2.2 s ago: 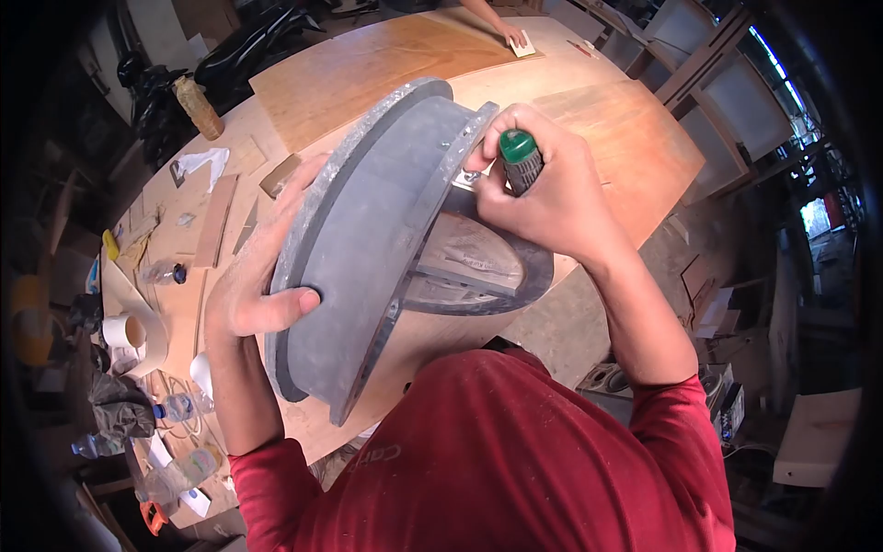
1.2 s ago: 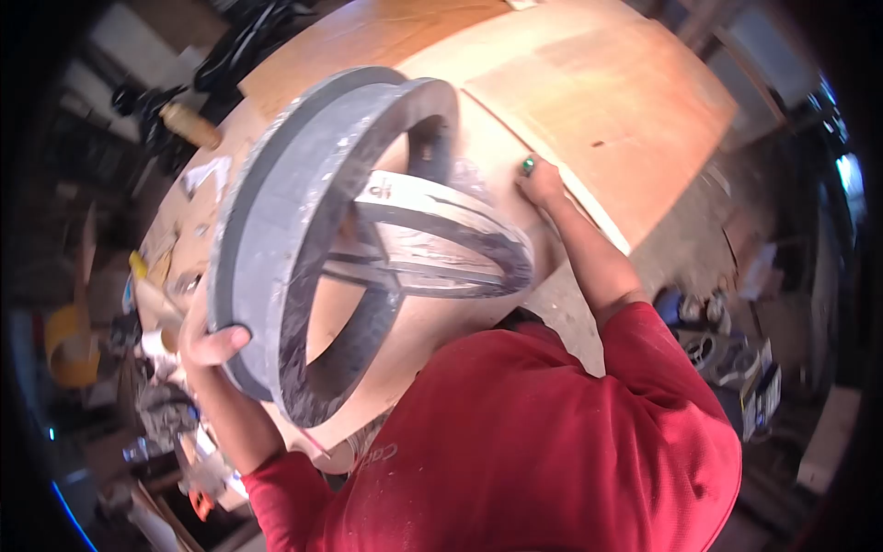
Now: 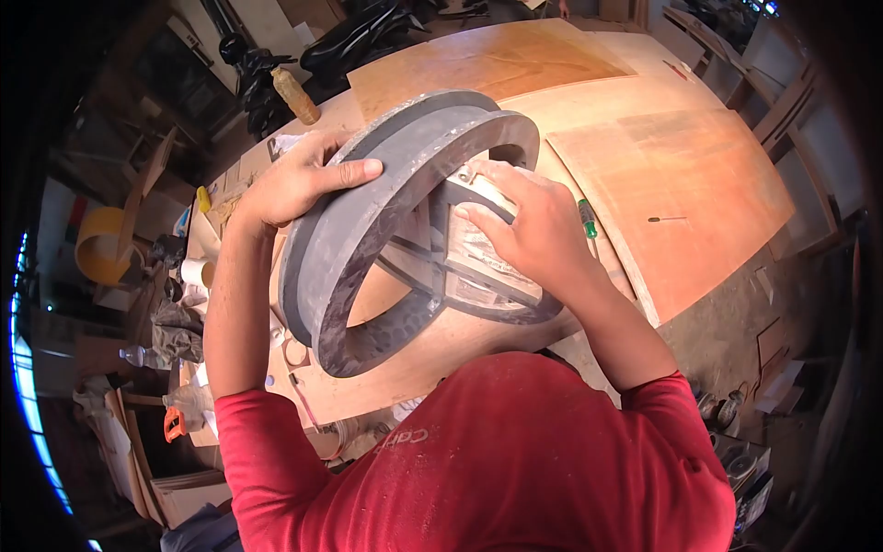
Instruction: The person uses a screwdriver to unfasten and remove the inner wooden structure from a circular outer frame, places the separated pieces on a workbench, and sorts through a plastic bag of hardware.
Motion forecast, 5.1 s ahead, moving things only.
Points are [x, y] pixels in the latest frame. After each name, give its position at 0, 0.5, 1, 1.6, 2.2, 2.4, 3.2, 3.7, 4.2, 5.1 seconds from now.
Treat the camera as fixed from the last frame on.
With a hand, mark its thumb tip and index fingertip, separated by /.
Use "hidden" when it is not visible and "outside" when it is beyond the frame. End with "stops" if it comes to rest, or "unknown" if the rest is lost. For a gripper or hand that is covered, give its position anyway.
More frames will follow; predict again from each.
gray circular outer frame: [400, 232] [403, 237] [406, 236] [395, 242] [397, 212] [391, 217] [388, 222] [387, 222] [393, 231] [399, 229]
round window panel with cross bars: [466, 248] [466, 248] [468, 248] [456, 248] [453, 228] [444, 234] [441, 233] [447, 239] [459, 244] [455, 242]
left hand: [385, 170]/[385, 158] [379, 159]/[375, 159] [375, 157]/[372, 167] [402, 124]/[424, 141] [415, 142]/[446, 119] [415, 141]/[446, 117] [407, 138]/[443, 112] [394, 142]/[417, 120] [396, 149]/[412, 127] [391, 125]/[406, 147]
right hand: [472, 210]/[481, 170] [476, 212]/[482, 175] [466, 200]/[478, 179] [447, 213]/[453, 193] [449, 199]/[460, 178] [447, 208]/[464, 180] [448, 204]/[455, 187] [446, 200]/[461, 187] [447, 205]/[463, 187] [458, 196]/[465, 188]

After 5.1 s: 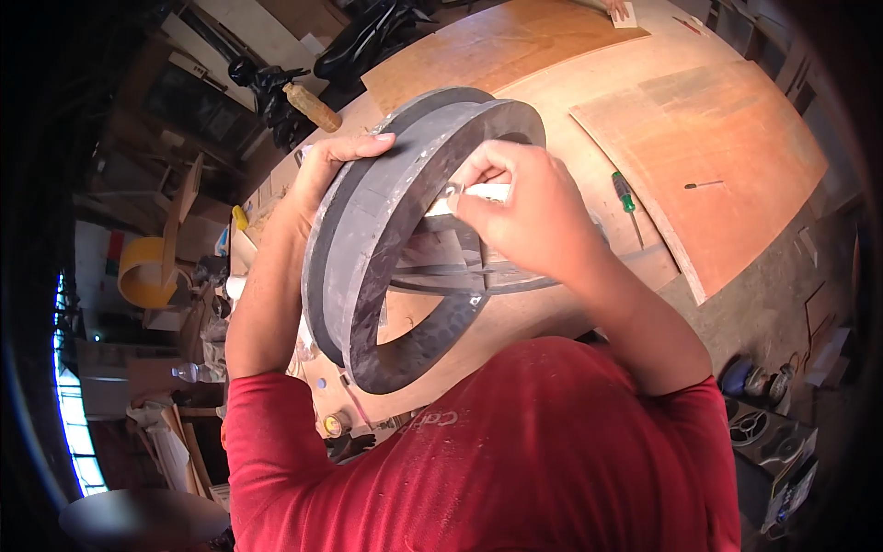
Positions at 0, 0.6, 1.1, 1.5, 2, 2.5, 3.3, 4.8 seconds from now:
gray circular outer frame: [414, 237] [410, 232] [416, 238] [413, 240] [402, 243] [406, 239] [400, 233] [431, 209]
round window panel with cross bars: [469, 246] [471, 244] [476, 240] [472, 245] [465, 252] [455, 255] [467, 292] [702, 111]
small metal hinge plate: hidden hidden hidden [443, 196] [438, 189] [434, 193] [423, 188] hidden
left hand: [386, 136]/[410, 153] [389, 154]/[415, 156] [376, 165]/[420, 135] [364, 173]/[404, 136] [359, 178]/[403, 135] [354, 179]/[400, 136] [345, 178]/[388, 143] [334, 176]/[357, 158]
right hand: [465, 198]/[473, 188] [472, 194]/[475, 189] [510, 248]/[510, 204] [500, 251]/[496, 220] [486, 271]/[476, 232] [500, 245]/[471, 218] [519, 221]/[497, 204] [744, 73]/[743, 84]

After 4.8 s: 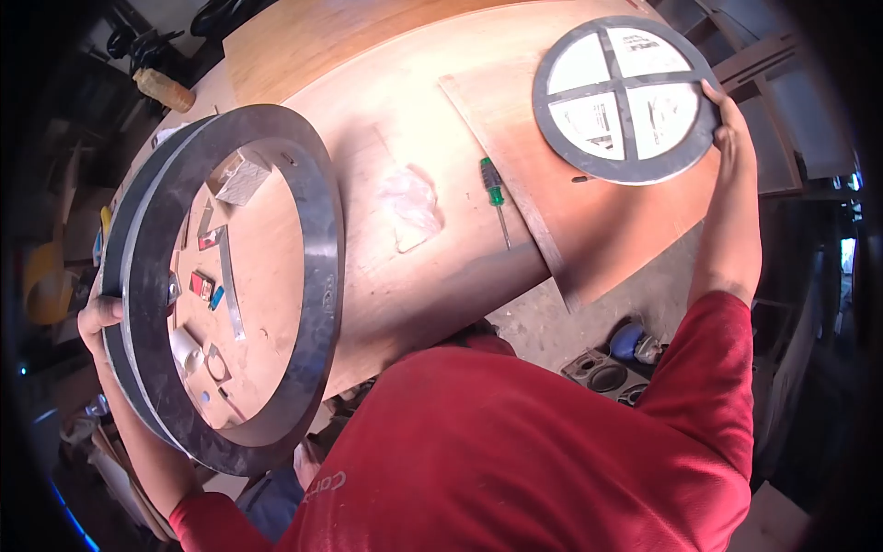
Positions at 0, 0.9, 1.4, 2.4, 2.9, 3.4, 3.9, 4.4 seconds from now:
gray circular outer frame: [228, 290] [218, 304] [207, 318] [209, 313] [209, 311] [210, 293] [222, 312] [225, 319]
round window panel with cross bars: [625, 99] [611, 137] [598, 136] stops
small metal hinge plate: hidden hidden hidden hidden [204, 196] [228, 200] hidden hidden
left hand: [114, 305]/[141, 240] [96, 311]/[125, 252] [114, 308]/[134, 247] unknown
right hand: [700, 75]/[692, 83] [672, 161]/[663, 165] [472, 126]/[456, 114] unknown

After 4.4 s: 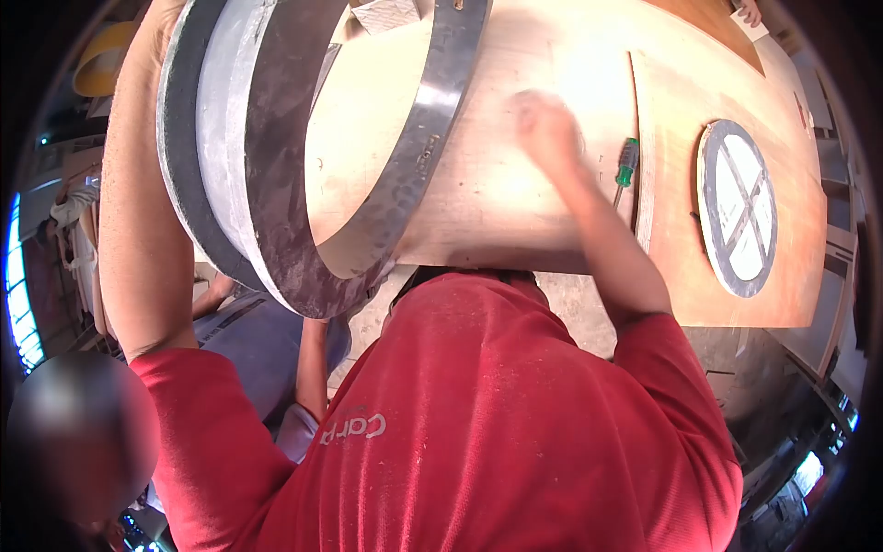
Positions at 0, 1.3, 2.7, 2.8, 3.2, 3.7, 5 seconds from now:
gray circular outer frame: [320, 138] [350, 0] [377, 14] [364, 20] [317, 12] [269, 98] [275, 191]
right hand: [518, 118]/[516, 105] [379, 170]/[358, 173] [486, 75]/[472, 78] [505, 81]/[490, 87] [553, 84]/[544, 91] [528, 39]/[524, 40] [420, 144]/[443, 128]

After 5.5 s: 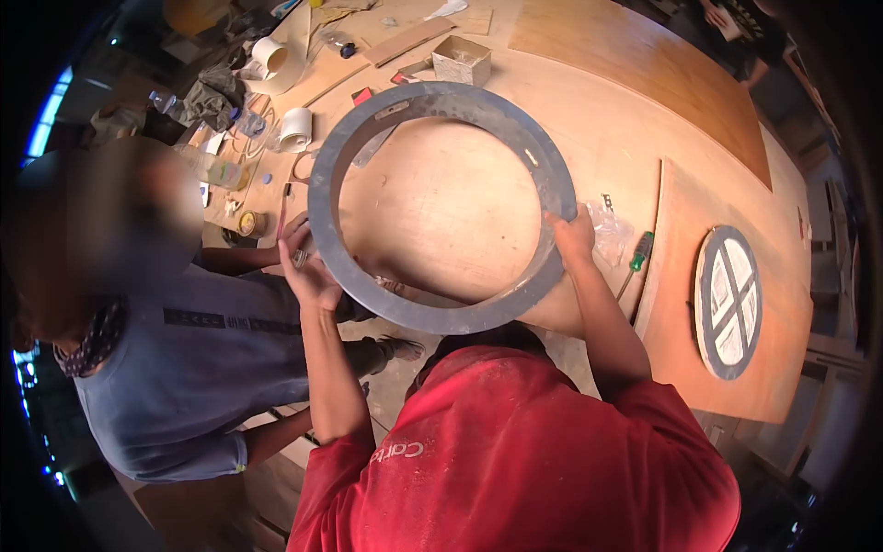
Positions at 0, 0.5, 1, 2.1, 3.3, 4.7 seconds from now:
gray circular outer frame: [441, 207] [451, 214] [486, 211] [651, 258] stops
round window panel with cross bars: [727, 301] [727, 301] [727, 301] [739, 304] [565, 289] [392, 165]
small metal hinge plate: [607, 203] [607, 203] [607, 203] [607, 203] hidden [640, 234]
left hand: [281, 243]/[319, 221] [338, 207]/[352, 212] [361, 213]/[360, 210] [713, 292]/[709, 284] [445, 396]/[433, 367] [644, 277]/[646, 272]
right hand: [548, 213]/[567, 205] [542, 217]/[570, 217] [694, 283]/[697, 279] [764, 342]/[752, 338] [698, 264]/[672, 253] [656, 229]/[653, 222]

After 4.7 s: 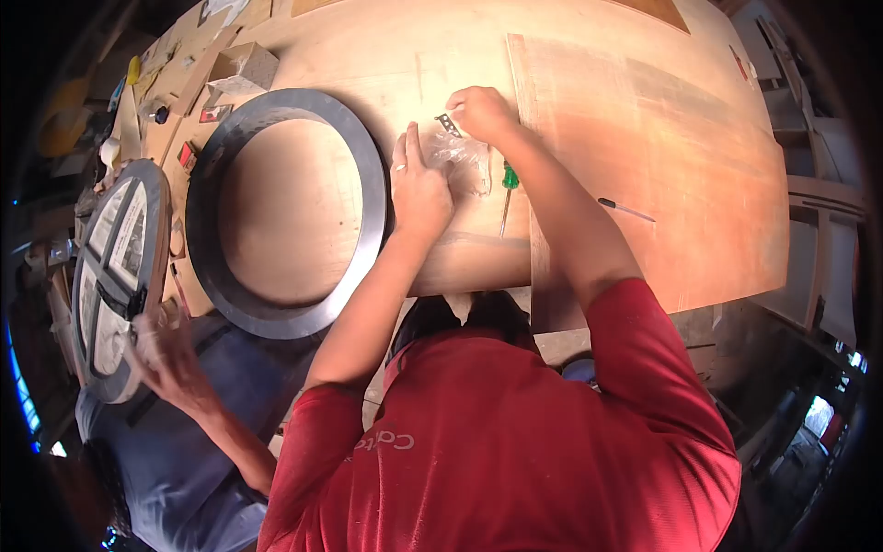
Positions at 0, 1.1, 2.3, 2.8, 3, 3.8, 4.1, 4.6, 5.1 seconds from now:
green-handled screwdriver: [509, 182] [509, 182] [509, 182] [509, 182] [509, 182] [509, 182] [509, 182] [509, 182] [476, 157]
clear plastic hardware bag: [459, 160] [456, 148] [469, 206] [466, 207] [466, 209] [432, 209] [431, 209] [406, 199] [389, 198]
left hand: [442, 178]/[445, 171] [439, 157]/[438, 148] [438, 210]/[433, 211] [449, 220]/[433, 201] [448, 219]/[429, 200] [419, 216]/[399, 199] [413, 219]/[394, 202] [394, 211]/[379, 189] [384, 208]/[361, 196]
right hand: [457, 112]/[452, 105] [462, 148]/[461, 140] [470, 159]/[474, 149] [481, 175]/[479, 178] [484, 170]/[480, 173] [502, 204]/[500, 202] [487, 166]/[473, 168] [475, 216]/[476, 182] [476, 168]/[481, 159]

